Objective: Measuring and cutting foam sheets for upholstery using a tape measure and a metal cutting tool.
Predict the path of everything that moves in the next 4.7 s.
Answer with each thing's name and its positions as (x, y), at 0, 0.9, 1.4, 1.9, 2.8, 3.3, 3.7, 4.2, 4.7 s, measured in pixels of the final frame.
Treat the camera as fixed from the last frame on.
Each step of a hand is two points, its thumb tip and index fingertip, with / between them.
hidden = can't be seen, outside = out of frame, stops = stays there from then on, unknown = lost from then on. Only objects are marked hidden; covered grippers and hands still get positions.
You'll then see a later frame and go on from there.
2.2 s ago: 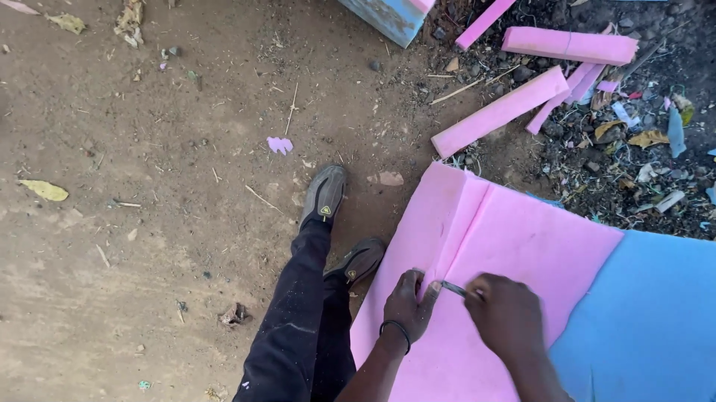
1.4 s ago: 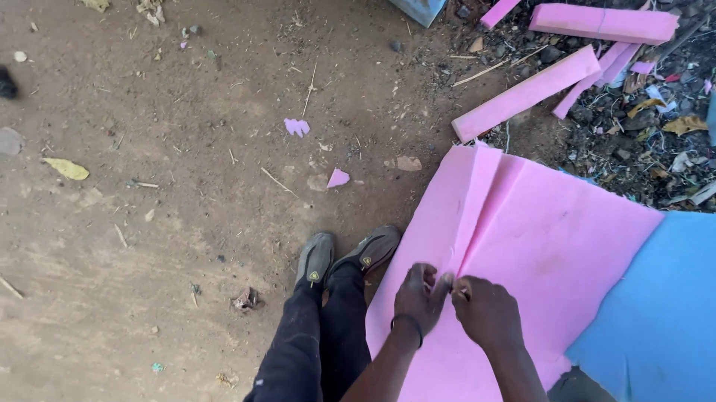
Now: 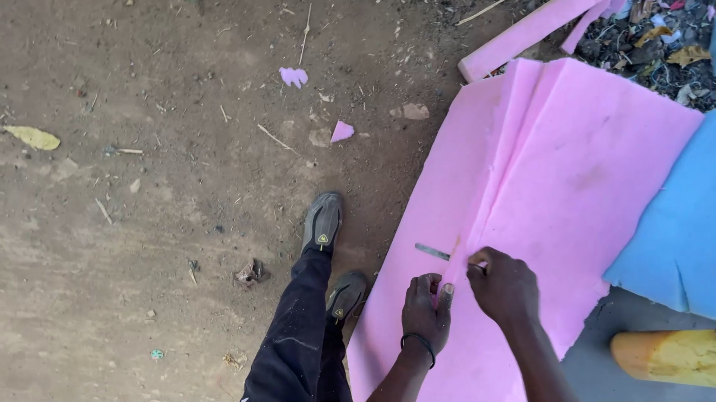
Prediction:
long thin metal cutting blade: (445, 256) (459, 326) (462, 361) (459, 390) (413, 386) outside (388, 390) outside outside
long bent pink foam strip: (494, 168) (479, 191) (476, 202) (461, 217) (457, 250) (442, 278) (439, 297) (429, 298) (422, 309)
left hand: (447, 285)/(441, 285) (443, 298)/(430, 293) (428, 331)/(421, 324) (430, 327)/(421, 325) (411, 374)/(402, 367) (408, 370)/(399, 366) (392, 400)/(389, 397) (385, 399)/(386, 398) (376, 397)/(380, 396)
right hand: (478, 271)/(473, 267) (480, 348)/(475, 340) (500, 396)/(489, 381) outside outside/(429, 398) outside outside/(409, 400) outside outside

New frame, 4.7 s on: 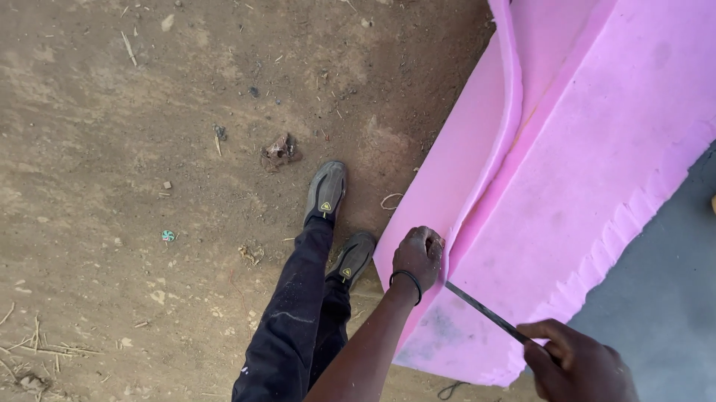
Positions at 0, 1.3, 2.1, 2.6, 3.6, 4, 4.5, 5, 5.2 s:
long thin metal cutting blade: (486, 312) (420, 285) (433, 346) (449, 340) (480, 328) (582, 257) (558, 244) (577, 234) (588, 231)
long bent pink foam strip: (503, 134) (460, 150) (428, 165) (415, 175) (382, 156) (405, 143) stops
left hand: (433, 243)/(436, 244) (417, 296)/(419, 297) (405, 293)/(409, 293) (386, 288)/(389, 287) (361, 289)/(357, 280) (479, 286)/(444, 264) (457, 274)/(422, 260) (462, 269)/(428, 253) (458, 293)/(425, 280)
right hand: (524, 341)/(510, 331) (446, 314)/(439, 303) (447, 369)/(444, 358) (411, 351)/(409, 337) outside (540, 301)/(536, 331) (521, 277)/(511, 304) (520, 273)/(507, 297) (523, 271)/(508, 293)

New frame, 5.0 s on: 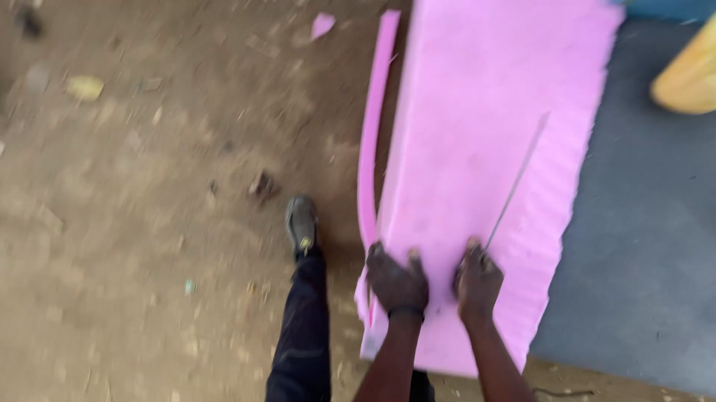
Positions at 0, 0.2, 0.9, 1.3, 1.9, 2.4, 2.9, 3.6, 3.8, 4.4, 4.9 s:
long thin metal cutting blade: (516, 186) (520, 178) (498, 214) (484, 211) (338, 351) (371, 336) (368, 362) (340, 371) (355, 353) (366, 362) (390, 354)
long bent pink foam strip: (367, 156) (367, 156) (367, 156) (361, 181) (361, 181) (366, 182) (370, 203) stops
left hand: (410, 255)/(376, 247) (406, 280)/(375, 274) (395, 300)/(372, 303) (378, 340)/(376, 330) (367, 339)/(379, 328) (368, 337)/(377, 322) (363, 343)/(364, 332) (364, 355)/(378, 346) (366, 354)/(374, 343) (375, 341)/(386, 336) (379, 338)/(384, 335)
right hand: (472, 245)/(463, 274) (475, 242)/(464, 270) (474, 237)/(471, 271) (471, 234)/(468, 264) (365, 365)/(357, 345) (390, 336)/(388, 324) (376, 361)/(375, 354) (336, 365)/(343, 357) (348, 351)/(359, 344) (362, 362)/(374, 357) (391, 354)/(392, 344)

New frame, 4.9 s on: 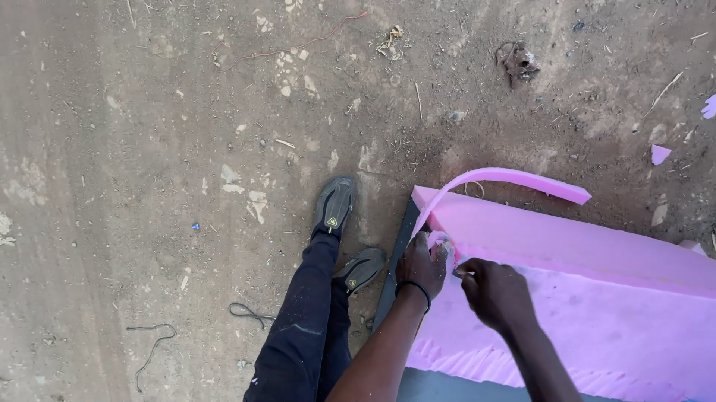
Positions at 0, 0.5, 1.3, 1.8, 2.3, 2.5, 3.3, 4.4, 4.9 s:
long thin metal cutting blade: (458, 271) (441, 268) (461, 322) (444, 318) (443, 322) (461, 350) (435, 342) (417, 353) (425, 379)
long bent pink foam strip: (472, 175) (433, 155) (447, 155) (448, 154) (465, 151) (479, 148) (468, 145) (458, 144) (455, 146)
left hand: (443, 245)/(433, 243) (443, 283)/(437, 282) (443, 280)/(430, 286) (431, 305)/(425, 305) (437, 303)/(419, 289) (433, 312)/(419, 301) (424, 323)/(416, 322) (409, 350)/(406, 346) (409, 348)/(406, 341)
right hand: (472, 280)/(465, 272) (466, 283)/(461, 275) (481, 344)/(476, 331) (457, 338)/(453, 324) (453, 332)/(450, 338) (485, 366)/(476, 372) (446, 356)/(440, 349) (424, 397)/(426, 387) unknown

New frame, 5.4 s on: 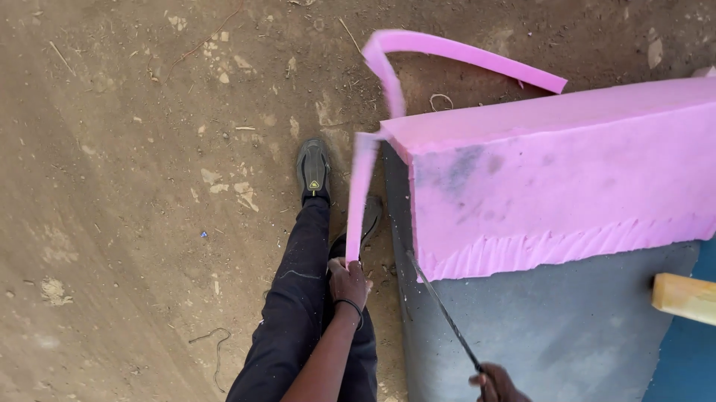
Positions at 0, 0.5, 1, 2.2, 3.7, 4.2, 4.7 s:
long thin metal cutting blade: (445, 313) (432, 280) (445, 285) (416, 269) hidden (621, 169) outside
long bent pink foam strip: (375, 47) (347, 114) (356, 98) (352, 117) (421, 24) outside outside
left hand: (355, 264)/(353, 264) (416, 280)/(410, 274) (420, 276)/(415, 277) (422, 283)/(413, 283) (362, 217)/(363, 213) (506, 221)/(502, 217) unknown
right hand: (482, 365)/(474, 366) (471, 316)/(468, 315) (488, 322)/(486, 322) (459, 294)/(456, 290) unknown

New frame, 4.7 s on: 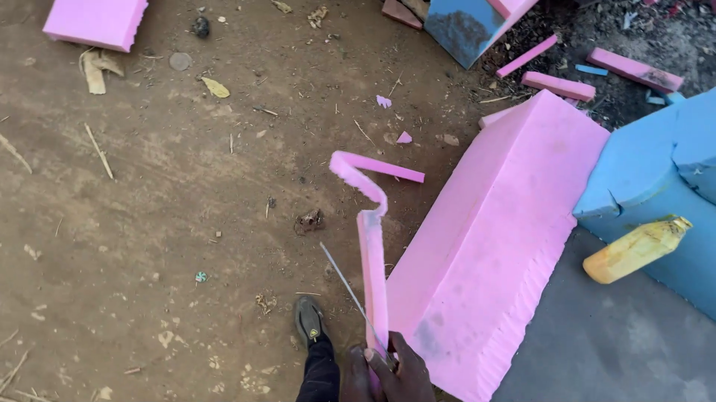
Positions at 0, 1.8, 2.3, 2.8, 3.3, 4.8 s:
long thin metal cutting blade: (350, 293) outside outside outside (571, 155) (547, 223)
long bent pink foam strip: (371, 199) outside outside hidden hidden hidden
right hand: (373, 354)/(378, 344) outside outside/(582, 1) outside/(589, 7) (543, 164)/(533, 165) (535, 127)/(561, 135)

